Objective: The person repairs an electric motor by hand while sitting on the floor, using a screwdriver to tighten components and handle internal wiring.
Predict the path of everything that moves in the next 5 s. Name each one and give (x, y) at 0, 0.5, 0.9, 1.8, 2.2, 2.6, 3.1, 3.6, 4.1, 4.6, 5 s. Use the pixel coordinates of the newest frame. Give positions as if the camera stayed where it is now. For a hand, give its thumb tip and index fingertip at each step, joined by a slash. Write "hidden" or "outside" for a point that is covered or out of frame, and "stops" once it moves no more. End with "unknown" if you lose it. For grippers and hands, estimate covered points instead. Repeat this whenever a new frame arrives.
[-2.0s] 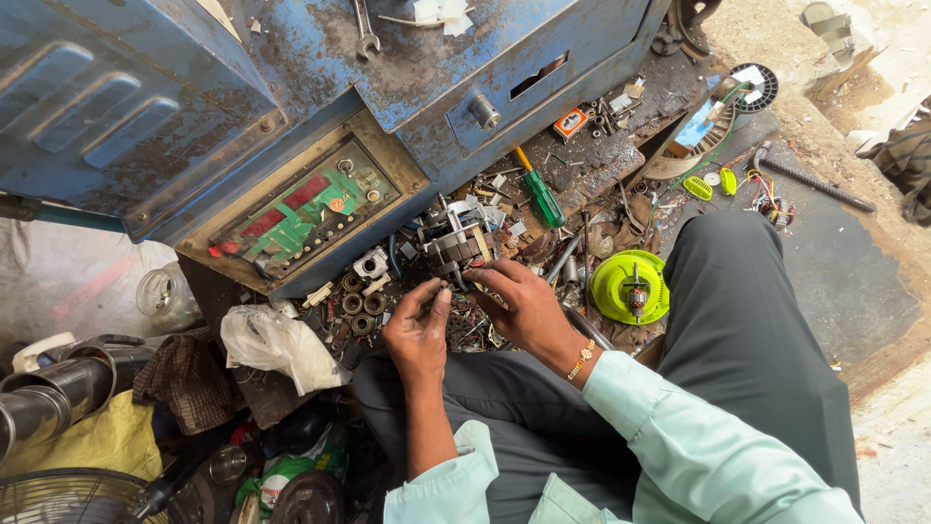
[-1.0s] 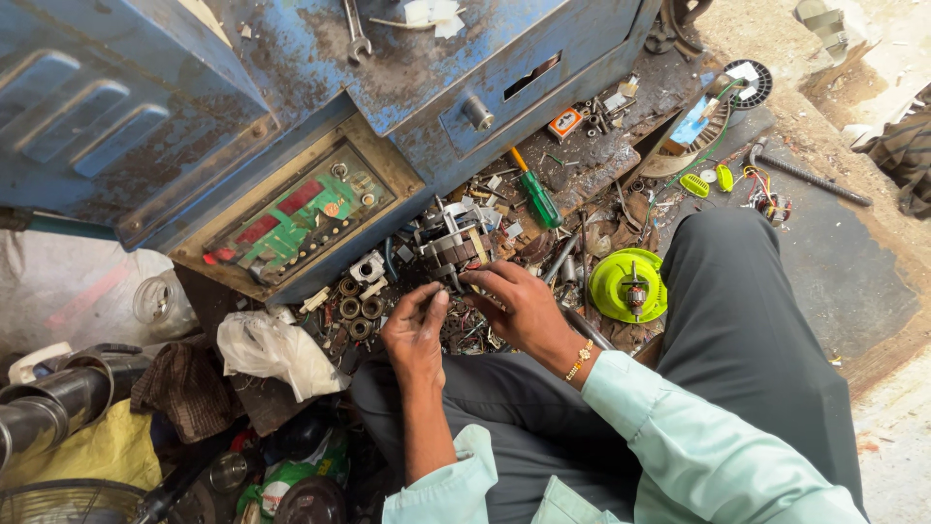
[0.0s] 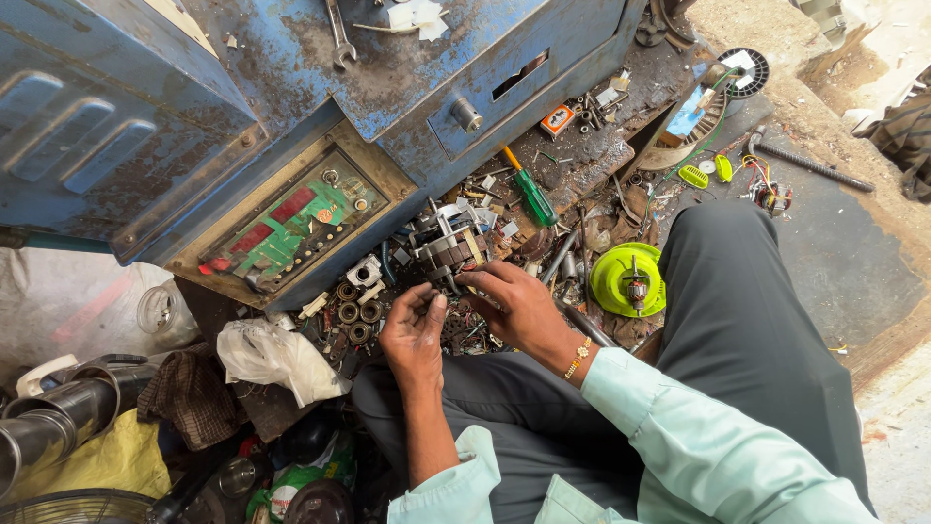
right hand: (466, 305)/(459, 279) (467, 305)/(460, 279) (467, 305)/(462, 279) (469, 304)/(462, 279) (469, 303)/(462, 277) (469, 303)/(462, 279) (468, 303)/(462, 279) (468, 303)/(461, 279) (482, 317)/(450, 289) stops

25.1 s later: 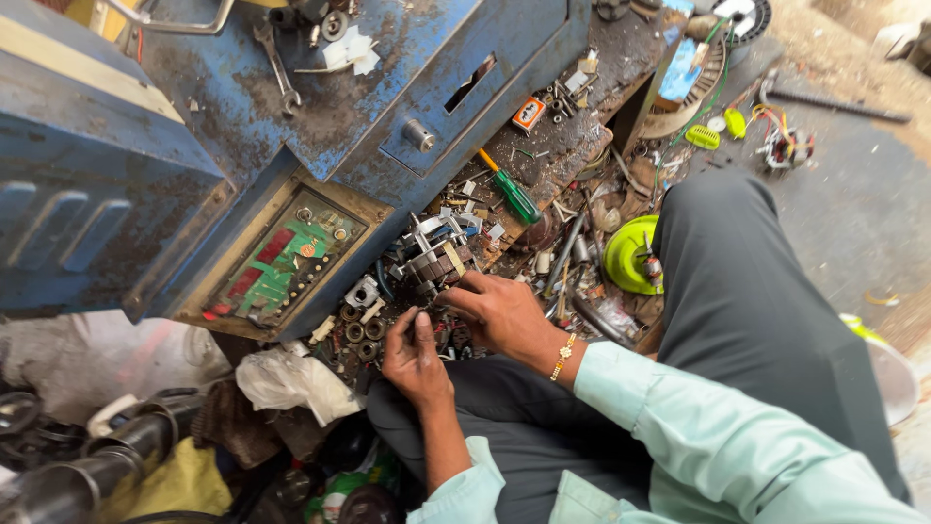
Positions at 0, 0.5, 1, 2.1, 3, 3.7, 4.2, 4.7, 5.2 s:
left hand: (424, 318)/(415, 307) (427, 315)/(420, 305) (430, 315)/(424, 305) (438, 313)/(429, 304) (434, 313)/(425, 301) (437, 311)/(428, 300) (440, 307)/(431, 299) (423, 296)/(420, 288) (423, 229)/(418, 220)

